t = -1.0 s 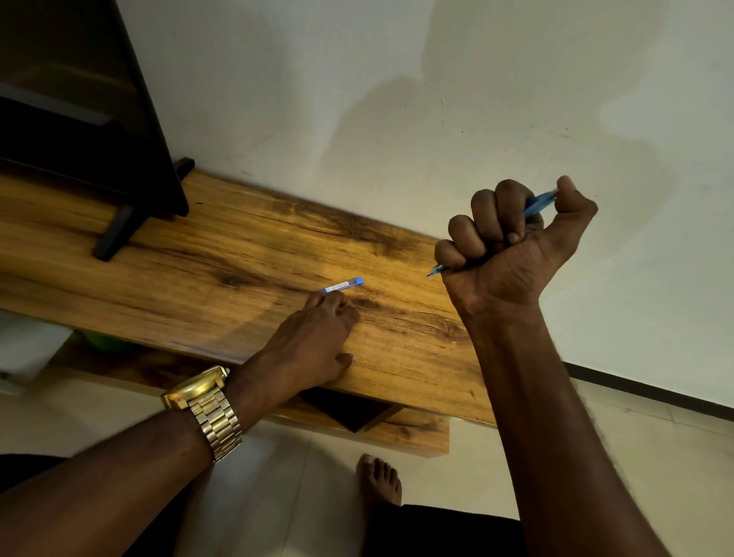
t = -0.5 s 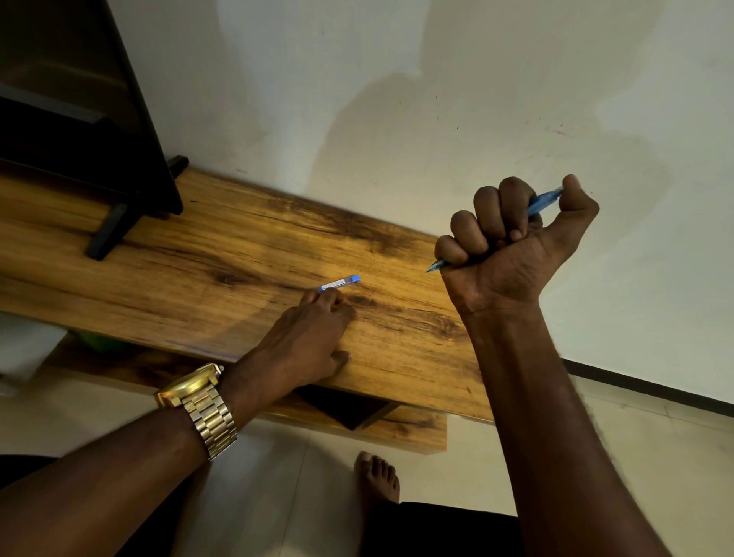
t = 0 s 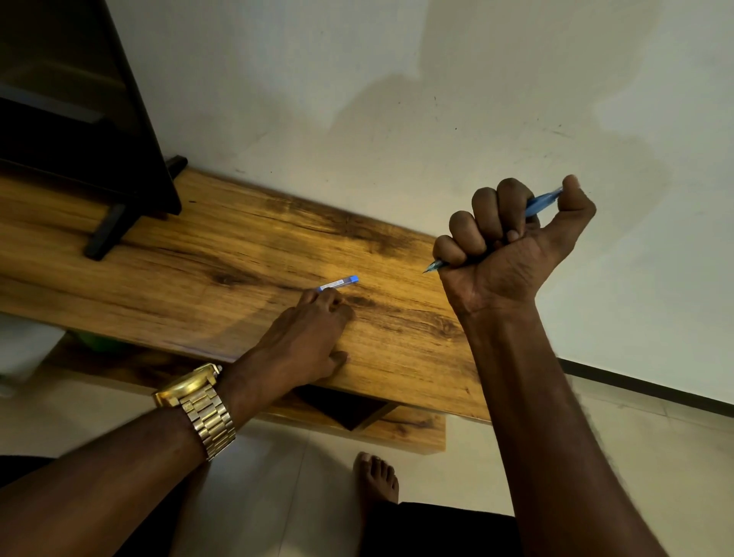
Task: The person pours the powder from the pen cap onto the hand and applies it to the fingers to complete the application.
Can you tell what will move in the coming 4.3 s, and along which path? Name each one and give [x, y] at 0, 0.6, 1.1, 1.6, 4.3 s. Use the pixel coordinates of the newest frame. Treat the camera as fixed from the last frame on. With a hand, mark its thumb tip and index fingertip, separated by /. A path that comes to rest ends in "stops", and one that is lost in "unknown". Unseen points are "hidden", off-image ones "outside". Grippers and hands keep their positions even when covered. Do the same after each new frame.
blue mechanical pencil: [494, 230] [478, 233] [467, 235] [472, 234] [452, 252]
left hand: [351, 352]/[355, 304] [352, 352]/[356, 304] [352, 353]/[356, 304] [352, 352]/[354, 305] [384, 276]/[396, 265]
right hand: [547, 182]/[511, 236] [531, 181]/[497, 236] [518, 178]/[490, 237] [529, 177]/[493, 236] [506, 212]/[476, 235]

